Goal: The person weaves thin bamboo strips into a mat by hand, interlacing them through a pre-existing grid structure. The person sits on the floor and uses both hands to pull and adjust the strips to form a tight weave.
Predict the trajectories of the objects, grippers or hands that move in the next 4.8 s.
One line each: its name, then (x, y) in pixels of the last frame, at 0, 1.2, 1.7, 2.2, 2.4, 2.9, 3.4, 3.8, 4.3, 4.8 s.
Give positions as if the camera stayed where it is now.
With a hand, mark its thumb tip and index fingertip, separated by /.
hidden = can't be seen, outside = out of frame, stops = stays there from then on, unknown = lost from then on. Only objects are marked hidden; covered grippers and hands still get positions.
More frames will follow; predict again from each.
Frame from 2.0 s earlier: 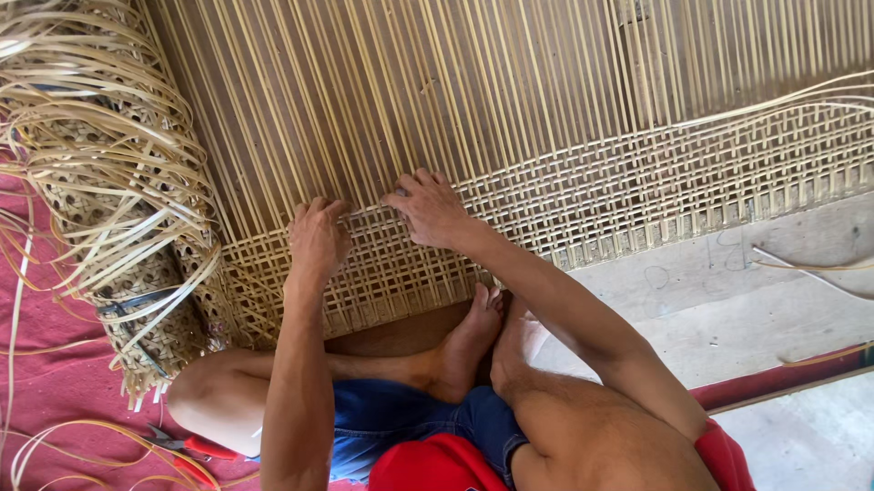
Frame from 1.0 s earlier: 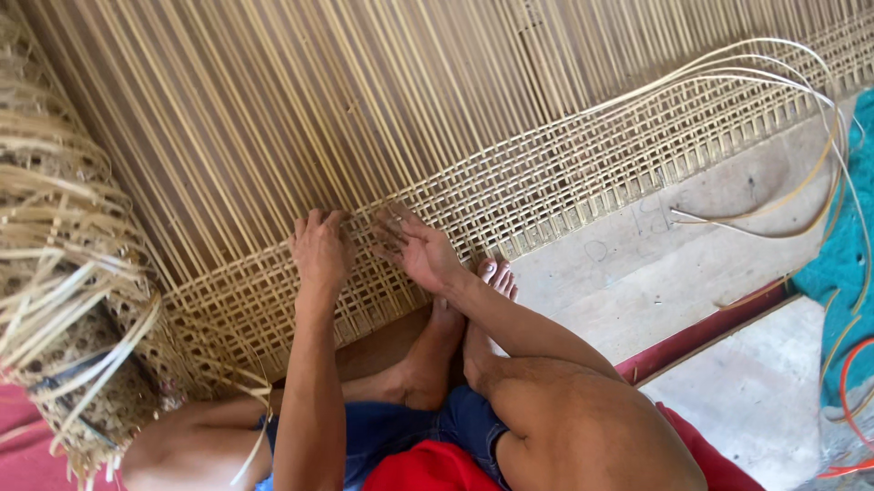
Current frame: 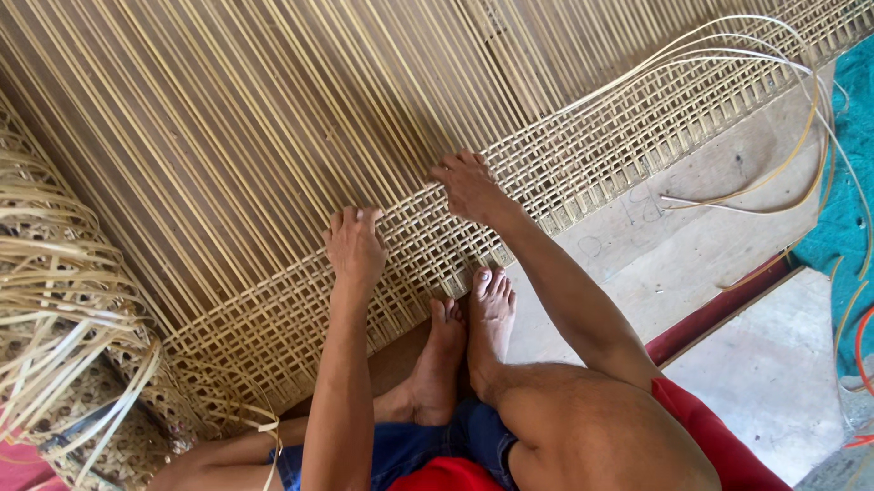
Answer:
left hand: (373, 234)/(376, 216) (247, 312)/(199, 311) (105, 385)/(113, 374) (79, 383)/(74, 381) (90, 378)/(80, 376) (118, 443)/(123, 433) (276, 442)/(285, 448) (143, 473)/(146, 455) (197, 436)/(201, 421) (198, 437)/(199, 423)
right hand: (452, 194)/(435, 183) (478, 191)/(481, 147) (486, 240)/(489, 195) (481, 238)/(475, 193) (476, 237)/(487, 195) (478, 246)/(491, 201) (489, 256)/(492, 211) (497, 257)/(493, 214) (522, 194)/(515, 153) (270, 420)/(279, 416)

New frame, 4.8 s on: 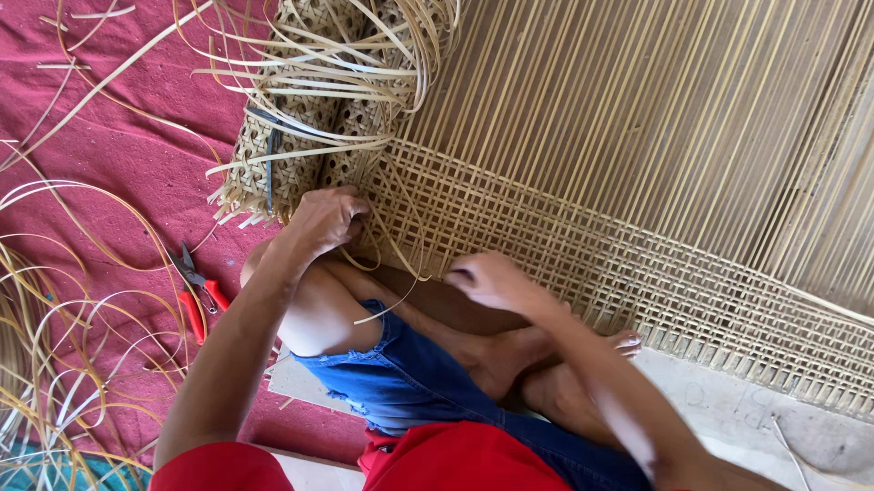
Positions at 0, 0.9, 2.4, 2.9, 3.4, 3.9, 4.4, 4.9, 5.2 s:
thin bamboo strip: hidden (396, 250) (367, 240) (370, 242) (364, 246) (371, 239) (378, 247) (389, 269) (393, 282)
left hand: (355, 227)/(365, 219) (374, 254)/(381, 240) (351, 232)/(342, 239) (352, 232)/(347, 241) (347, 224)/(335, 228) (349, 222)/(344, 231) (350, 219)/(363, 226) (352, 208)/(357, 211) (362, 219)/(367, 220)
right hand: (450, 275)/(448, 278) (414, 271)/(412, 277) (354, 261)/(365, 264) (370, 267)/(375, 267) (360, 256)/(369, 228) (370, 236)/(370, 241) (388, 257)/(395, 268) (408, 304)/(408, 311) (400, 272)/(412, 245)

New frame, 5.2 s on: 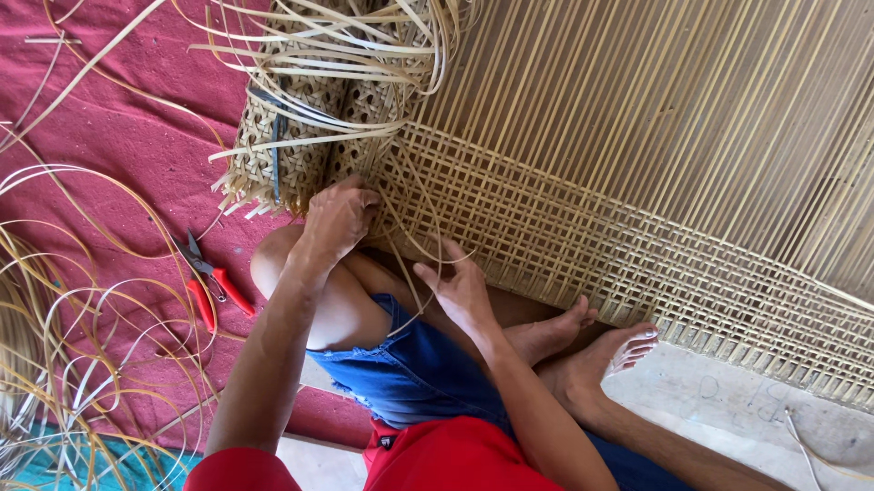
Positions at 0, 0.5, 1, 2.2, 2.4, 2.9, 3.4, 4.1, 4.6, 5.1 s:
thin bamboo strip: (417, 245) (425, 252) (408, 241) (360, 140) (376, 160) (379, 213) (370, 220) (371, 217) (384, 212) (408, 254)
left hand: (373, 210)/(379, 211) (398, 223)/(397, 216) (379, 248)/(378, 240) (354, 151)/(353, 150) (365, 166)/(362, 163) (365, 210)/(363, 213) (354, 208)/(344, 216) (360, 205)/(358, 209) (358, 202)/(365, 202) (379, 204)/(379, 200)
right hand: (414, 270)/(427, 240) (442, 273)/(435, 269) (423, 252)/(419, 250) (395, 230)/(387, 234) (386, 239)/(386, 239) (505, 235)/(491, 241) (391, 247)/(391, 227) (380, 217)/(392, 211) (395, 215)/(401, 219) (430, 300)/(428, 303)

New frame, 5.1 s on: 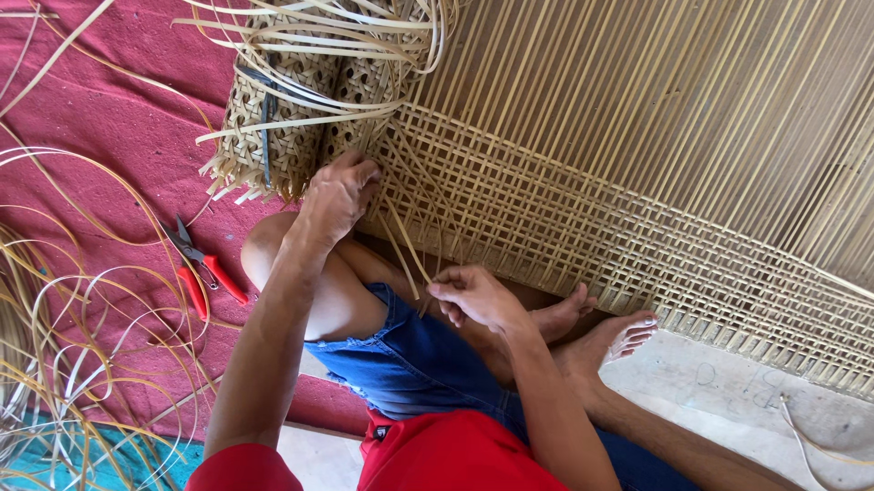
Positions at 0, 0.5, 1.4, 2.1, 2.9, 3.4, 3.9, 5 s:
thin bamboo strip: (408, 243) (410, 247) (383, 219) (386, 224) (388, 228) (406, 227) (422, 258) (425, 265)
left hand: (378, 190)/(378, 186) (386, 192)/(373, 188) (365, 208)/(359, 215) (373, 218)/(360, 224) (374, 212)/(362, 216) (388, 208)/(383, 205) (405, 212)/(396, 208) (405, 212)/(407, 212)
right hand: (431, 290)/(429, 293) (426, 288)/(424, 286) (392, 235)/(401, 219) (386, 243)/(407, 209) (402, 217)/(413, 221) (412, 233)/(412, 246) (432, 290)/(438, 289) (447, 267)/(447, 264)

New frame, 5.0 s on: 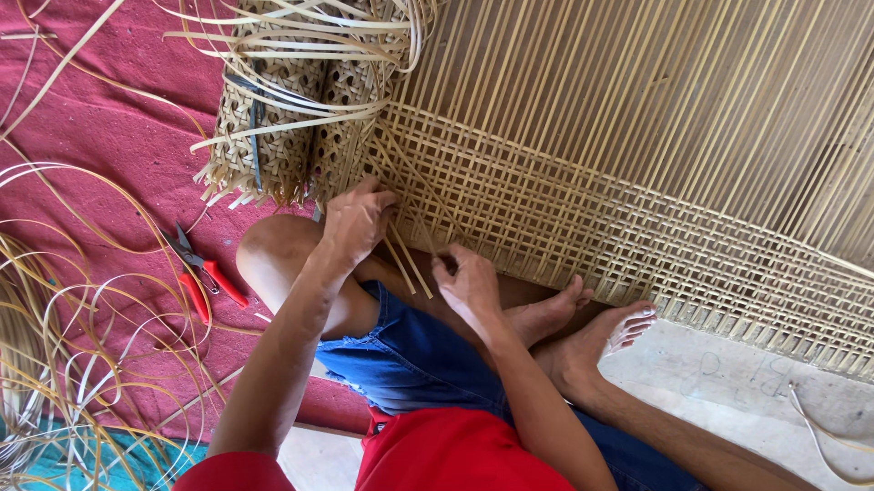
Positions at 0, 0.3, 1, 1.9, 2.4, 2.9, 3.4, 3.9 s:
thin bamboo strip: (427, 235) (453, 254) (364, 166) (363, 167) (381, 171) (413, 222) (420, 245) (436, 229)
left hand: (392, 210)/(394, 210) (412, 203)/(418, 203) (345, 165)/(340, 169) (344, 161)/(337, 169) (365, 152)/(366, 164) (358, 155)/(367, 167) (378, 169)/(372, 175) (411, 226)/(404, 229)
right hand: (435, 263)/(435, 260) (462, 263)/(461, 263) (384, 176)/(385, 177) (372, 180)/(383, 171) (386, 187)/(391, 178) (437, 266)/(435, 269) (446, 295)/(443, 294) (461, 237)/(463, 236)

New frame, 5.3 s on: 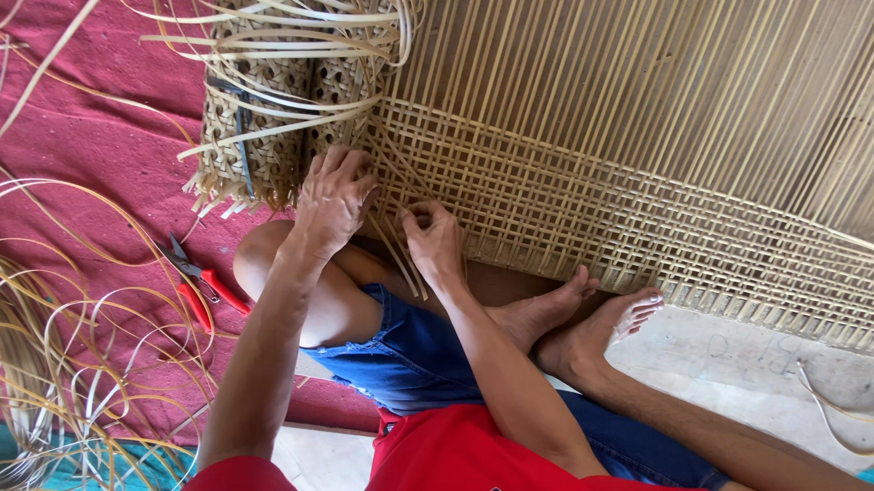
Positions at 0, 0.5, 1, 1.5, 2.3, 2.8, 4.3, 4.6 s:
thin bamboo strip: (391, 203) (421, 233) (453, 255) (394, 213) (389, 235) (385, 232) (422, 258) hidden
left hand: (371, 189)/(372, 190) (379, 195)/(379, 192) (439, 253)/(427, 251) (381, 209)/(371, 217) (375, 209)/(369, 210) (373, 208)/(364, 210) (368, 207)/(369, 201) (369, 206)/(375, 200)
right hand: (406, 212)/(406, 211) (444, 263)/(443, 267) (473, 262)/(481, 264) (405, 218)/(418, 222) (394, 251)/(414, 221) (401, 248)/(410, 215) (445, 287)/(462, 297) (417, 227)/(416, 211)

